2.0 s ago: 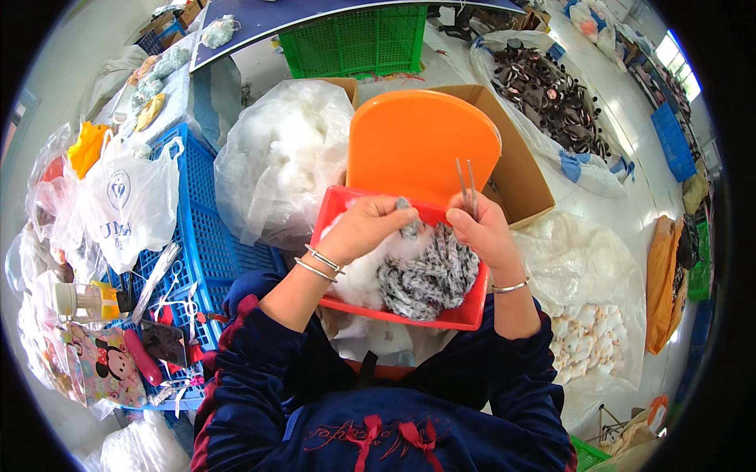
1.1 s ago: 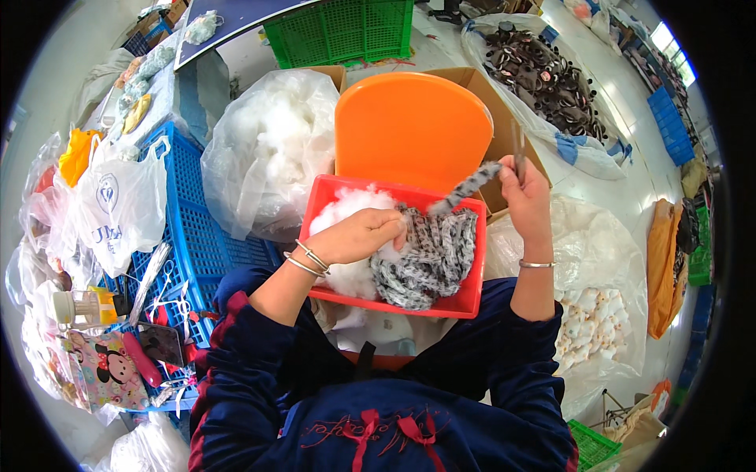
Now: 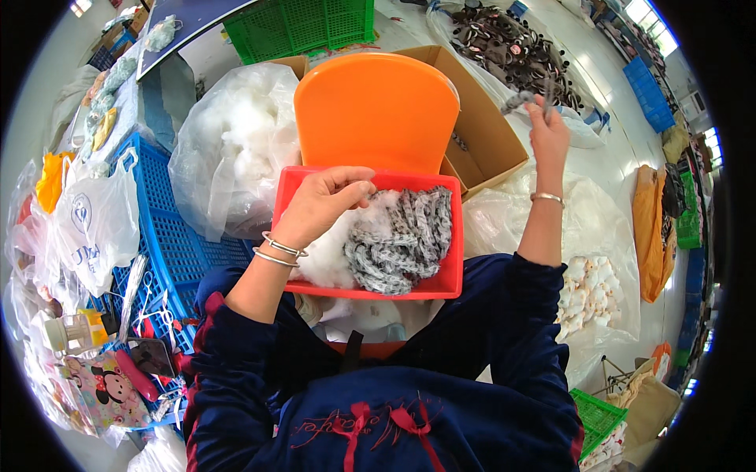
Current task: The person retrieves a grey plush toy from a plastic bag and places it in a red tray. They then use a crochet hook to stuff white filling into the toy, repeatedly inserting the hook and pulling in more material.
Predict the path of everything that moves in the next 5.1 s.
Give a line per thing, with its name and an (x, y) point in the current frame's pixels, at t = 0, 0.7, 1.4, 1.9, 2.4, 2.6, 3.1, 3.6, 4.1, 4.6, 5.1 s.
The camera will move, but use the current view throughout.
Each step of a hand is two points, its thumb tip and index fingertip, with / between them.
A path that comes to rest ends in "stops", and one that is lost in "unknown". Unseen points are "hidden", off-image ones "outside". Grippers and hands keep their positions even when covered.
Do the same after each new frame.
grey striped plush piece: hidden hidden (392, 194) (378, 184) (388, 164) (376, 168) (381, 174) (330, 147) (331, 150) (333, 152) (336, 164)
metal tweezers: (548, 97) (378, 227) (406, 186) (418, 165) (435, 147) (420, 163) (421, 142) (401, 166) (389, 183) (389, 184) (391, 190)
left hand: (362, 185)/(371, 174) (324, 156)/(336, 150) (381, 206)/(383, 201) (364, 189)/(365, 195) (372, 203)/(370, 205) (391, 203)/(388, 214) (380, 202)/(392, 211) (339, 164)/(352, 172) (348, 172)/(359, 172) (349, 177)/(355, 181) (354, 183)/(345, 199)
right hand: (535, 107)/(534, 102) (390, 242)/(396, 226) (396, 219)/(397, 213) (415, 198)/(416, 192) (420, 175)/(420, 176) (402, 187)/(405, 186) (397, 176)/(392, 154) (414, 177)/(413, 177) (407, 194)/(410, 193) stops

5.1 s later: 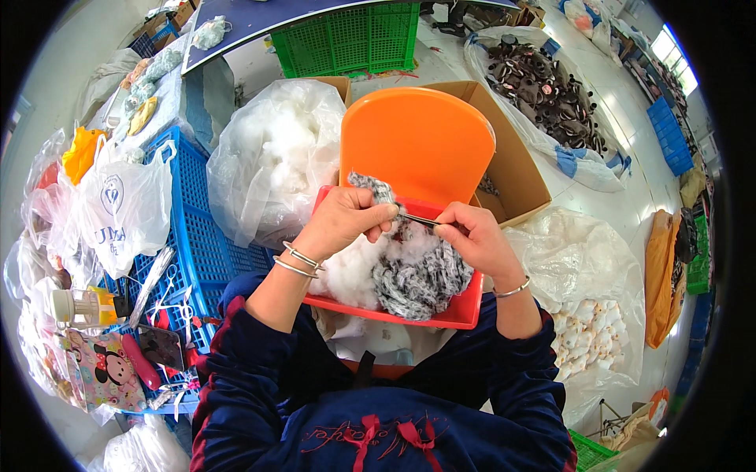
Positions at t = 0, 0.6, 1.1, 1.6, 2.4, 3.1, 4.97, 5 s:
grey striped plush piece: (378, 190) (371, 181) (364, 170) (364, 176) (375, 179) stops
metal tweezers: (425, 221) (407, 211) (414, 209) (414, 214) (406, 216) (406, 216) (413, 218) (413, 219)
left hand: (393, 210)/(382, 224) (387, 190)/(391, 209) (377, 188)/(378, 205) (380, 192)/(370, 211) (391, 195)/(392, 214) (388, 191)/(396, 208) (389, 195)/(390, 212) (392, 196)/(392, 214)
right hand: (440, 229)/(444, 230) (416, 223)/(418, 226) (422, 221)/(425, 222) (423, 226)/(428, 226) (413, 230)/(413, 234) (411, 229)/(413, 234) (419, 227)/(421, 229) (420, 229)/(422, 230)

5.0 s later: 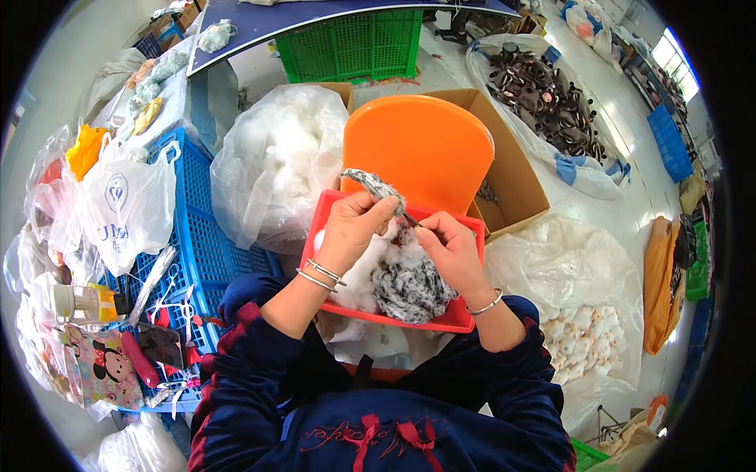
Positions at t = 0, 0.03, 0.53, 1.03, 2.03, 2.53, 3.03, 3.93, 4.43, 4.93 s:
grey striped plush piece: (377, 186) (377, 188) (363, 175) (355, 172) (355, 179) (361, 176) (377, 184) (364, 174) (370, 183) (385, 198)
metal tweezers: (413, 222) (414, 223) (432, 216) (447, 256) (404, 224) (419, 217) (430, 230) (420, 213) (421, 217) (424, 220)
tuft of white stuffing: hidden hidden (415, 243) (415, 243) (385, 218) (394, 211) (413, 230) (400, 206) (403, 220) (409, 227)
left hand: (390, 199)/(391, 215) (394, 200)/(393, 218) (382, 188)/(380, 206) (370, 180)/(367, 199) (350, 178)/(365, 183) (371, 184)/(379, 194) (397, 205)/(398, 224) (382, 191)/(383, 206) (387, 193)/(384, 216) (388, 195)/(391, 206)
right hand: (419, 231)/(421, 233) (420, 233)/(421, 234) (445, 232)/(445, 233) (449, 259)/(450, 251) (414, 244)/(418, 234) (430, 229)/(436, 228) (425, 235)/(423, 235) (432, 225)/(439, 222) (426, 227)/(433, 227) (426, 230)/(432, 230)

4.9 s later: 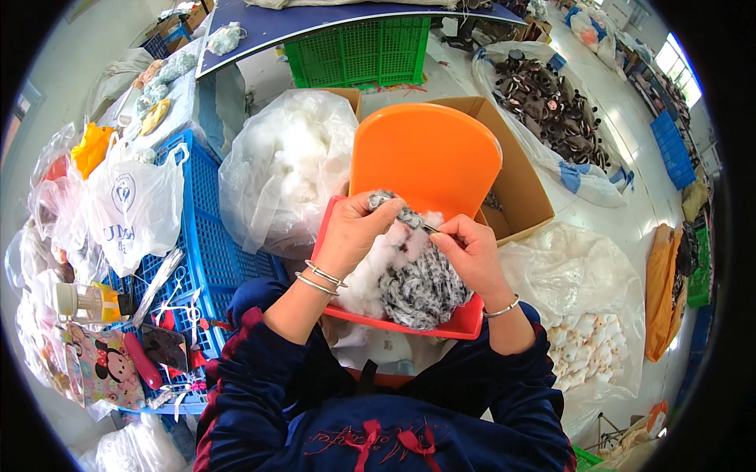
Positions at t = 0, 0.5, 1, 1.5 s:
grey striped plush piece: (395, 206) (399, 211) (406, 217) (376, 191)
tuft of white stuffing: (417, 235) (413, 238) (422, 229) (402, 199)
left hand: (397, 204)/(400, 215) (411, 218)/(411, 226) (404, 215)/(407, 219) (383, 190)/(392, 201)

